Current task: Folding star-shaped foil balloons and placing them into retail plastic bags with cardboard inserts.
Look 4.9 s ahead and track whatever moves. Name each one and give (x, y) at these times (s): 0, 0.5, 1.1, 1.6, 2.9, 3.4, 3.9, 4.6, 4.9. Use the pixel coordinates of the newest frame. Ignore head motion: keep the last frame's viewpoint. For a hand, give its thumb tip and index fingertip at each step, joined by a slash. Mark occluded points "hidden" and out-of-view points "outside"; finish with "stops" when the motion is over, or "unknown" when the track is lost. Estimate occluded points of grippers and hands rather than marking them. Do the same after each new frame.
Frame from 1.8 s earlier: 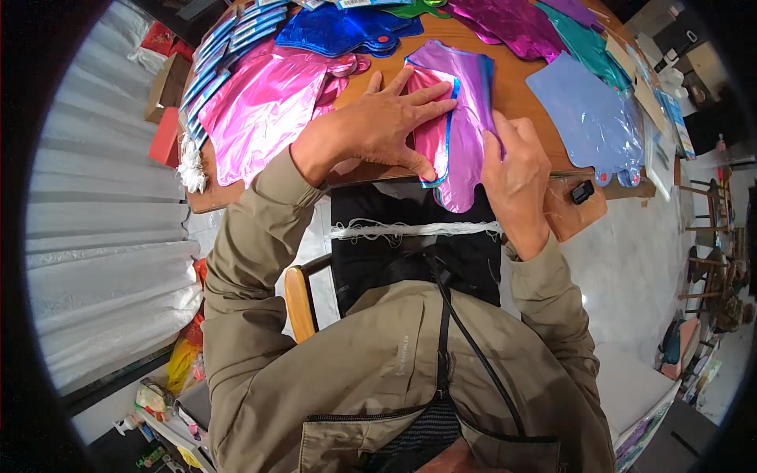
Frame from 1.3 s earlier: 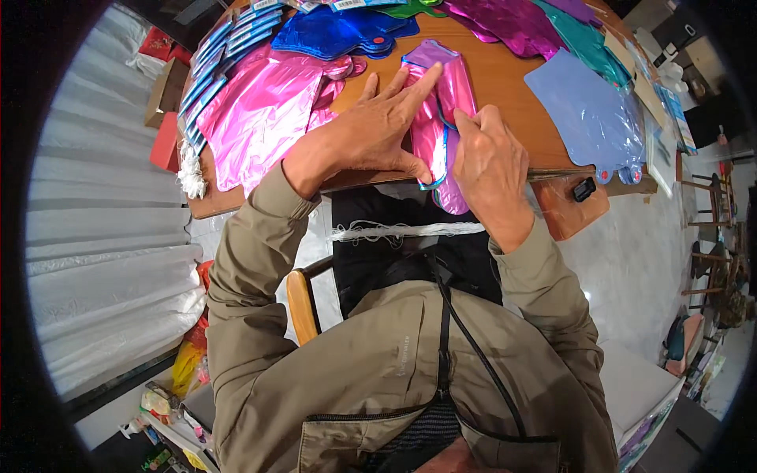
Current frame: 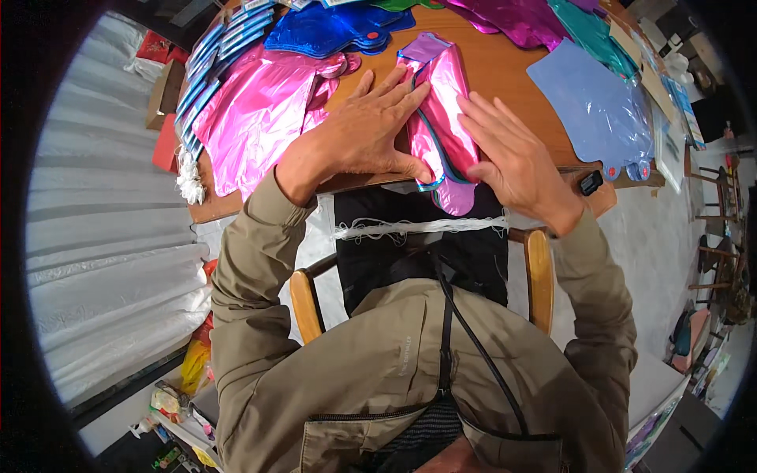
pink foil balloon bundle: (441, 121) (443, 122) (442, 121) (440, 120) (436, 98) (438, 96) (438, 92) stops
left hand: (422, 182)/(427, 86) (425, 179)/(429, 83) (423, 177)/(434, 90) (421, 177)/(434, 92) (412, 141)/(438, 101) (403, 125)/(426, 80) (413, 124)/(441, 99) (411, 121)/(435, 92) (409, 120)/(429, 90)
right hand: (464, 164)/(462, 114) (455, 94)/(447, 57) (479, 212)/(466, 150) (467, 114)/(456, 81) (476, 141)/(475, 133) (456, 110)/(473, 123) (452, 113)/(476, 125) (458, 178)/(453, 129) (463, 157)/(454, 116)

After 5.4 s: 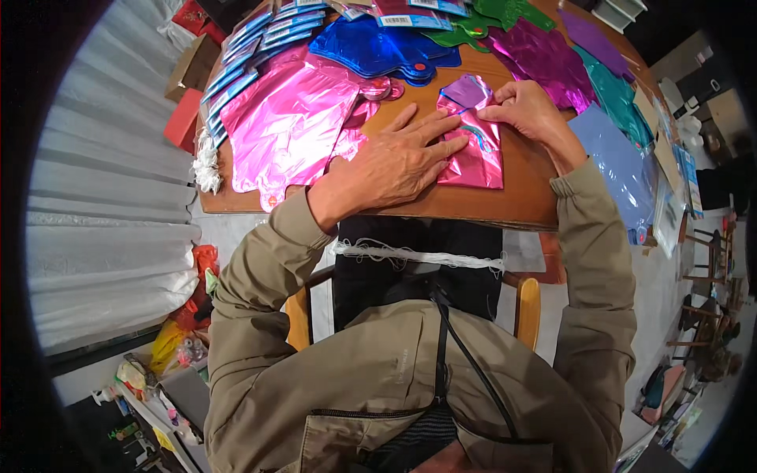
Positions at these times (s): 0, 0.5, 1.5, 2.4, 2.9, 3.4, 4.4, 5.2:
pink foil balloon bundle: (471, 135) (473, 135) (468, 152) (469, 156) (470, 155) (463, 157) (468, 156) (460, 157)
left hand: (440, 162)/(462, 138) (447, 160)/(462, 139) (442, 164)/(455, 138) (438, 163)/(443, 144) (438, 166)/(445, 143) (438, 166)/(447, 141) (433, 168)/(458, 150) (438, 167)/(462, 150)
right hand: (485, 114)/(493, 107) (473, 118)/(486, 119) (496, 135)/(473, 126) (497, 138)/(473, 131) (528, 158)/(507, 133) (456, 197)/(458, 140) (507, 133)/(501, 123) (457, 196)/(468, 132)

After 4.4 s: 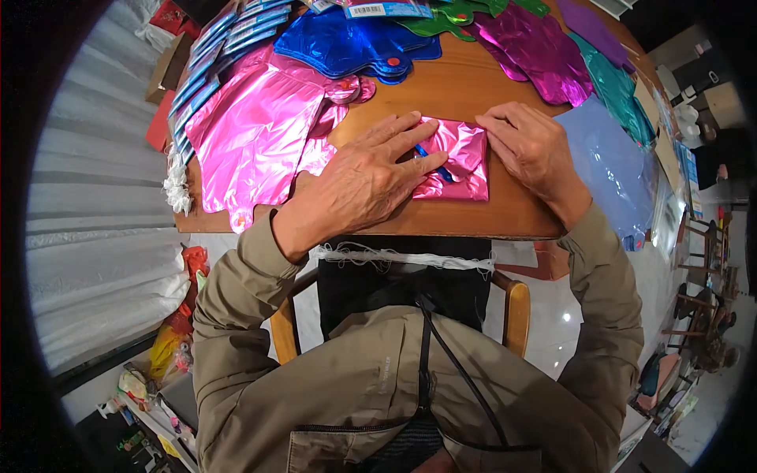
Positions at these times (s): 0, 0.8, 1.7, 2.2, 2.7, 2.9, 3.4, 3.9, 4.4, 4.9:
left hand: (412, 175)/(439, 155) (417, 174)/(443, 155) (415, 168)/(429, 116) (419, 164)/(439, 145) (432, 178)/(454, 160) (433, 182)/(457, 165) (427, 179)/(458, 170) (422, 178)/(449, 169) stops
right hand: (495, 133)/(488, 122) (439, 206)/(450, 134) (442, 202)/(451, 132) (441, 206)/(453, 133) (446, 205)/(449, 133) (453, 191)/(450, 132) (486, 187)/(472, 141) (453, 217)/(464, 158) (452, 188)/(464, 136) (545, 228)/(562, 195)

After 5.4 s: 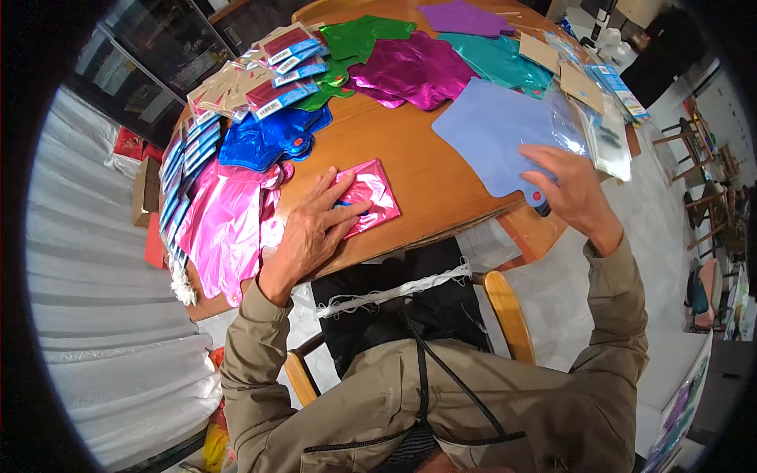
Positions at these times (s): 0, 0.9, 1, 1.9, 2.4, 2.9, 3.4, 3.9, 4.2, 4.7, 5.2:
cardboard insert with printed front: (581, 86) (585, 84) (581, 84) (581, 86) (573, 76) (570, 79) (573, 75) (579, 61) (608, 61) (520, 29) (415, 142)
right hand: (530, 179)/(525, 152) (591, 104)/(594, 101) (594, 100)/(597, 103) (592, 90)/(589, 93) (561, 84)/(582, 89) (564, 80)/(577, 79) (566, 85)/(582, 86) (588, 69)/(596, 70) (627, 53)/(629, 51) (549, 30)/(553, 21) (450, 144)/(431, 128)

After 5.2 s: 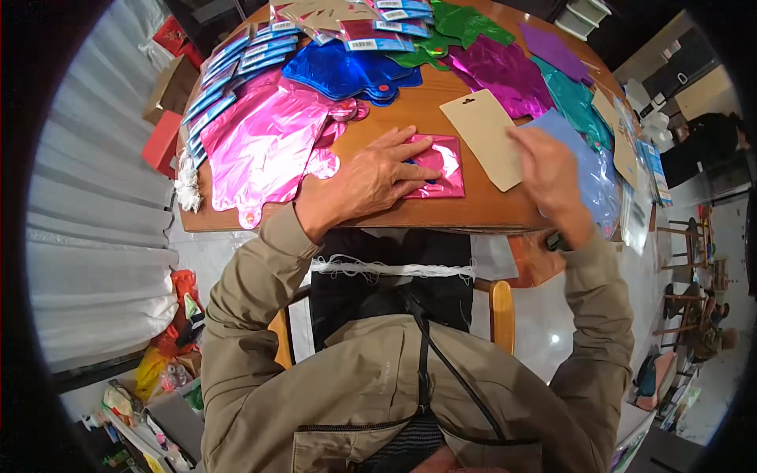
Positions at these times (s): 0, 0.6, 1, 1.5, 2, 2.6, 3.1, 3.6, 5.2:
small coil of white string: hidden hidden hidden (205, 193) (214, 202) (285, 96) (512, 156) (523, 167) (486, 169)
left hand: (412, 184)/(432, 174) (425, 180)/(438, 171) (424, 176)/(433, 166) (447, 184)/(451, 167) (422, 188)/(422, 178) (409, 173)/(419, 164) (418, 181)/(436, 171) stops
right hand: (521, 153)/(509, 133) (504, 181)/(499, 170) (245, 185)/(233, 181) (209, 191)/(211, 190) (228, 196)/(218, 194) (295, 101)/(294, 97) (521, 164)/(525, 158) (536, 183)/(535, 163) (530, 184)/(525, 169)

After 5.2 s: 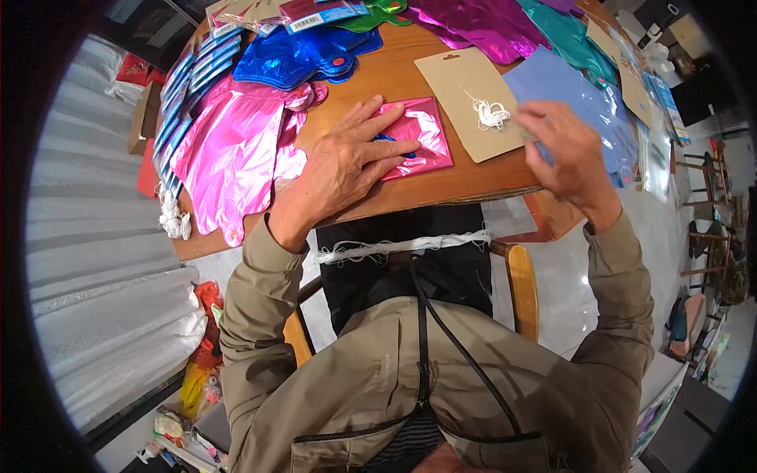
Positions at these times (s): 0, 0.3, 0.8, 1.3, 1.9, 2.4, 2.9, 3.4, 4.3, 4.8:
pink foil balloon bundle: (414, 138) (414, 138) (405, 156) (402, 168) (393, 181) (435, 157) (447, 181) (464, 186) (461, 109) (456, 121)
cardboard insert with printed front: (475, 103) (470, 99) (459, 111) (452, 121) stops
left hand: (395, 161)/(414, 144) (396, 159)/(414, 142) (389, 177)/(407, 162) (384, 194)/(399, 177) (369, 210)/(365, 154) (388, 191)/(374, 154) (422, 191)/(421, 189) (441, 192)/(438, 188) (443, 94)/(430, 96) (452, 125)/(448, 90)
right hand: (530, 136)/(521, 120) (513, 152)/(501, 141) (494, 175)/(483, 163) (452, 207)/(440, 176) (406, 202)/(386, 168) (459, 161)/(450, 152) (472, 174)/(476, 164) (488, 163)/(492, 160) (482, 79)/(505, 100) (476, 98)/(490, 109)

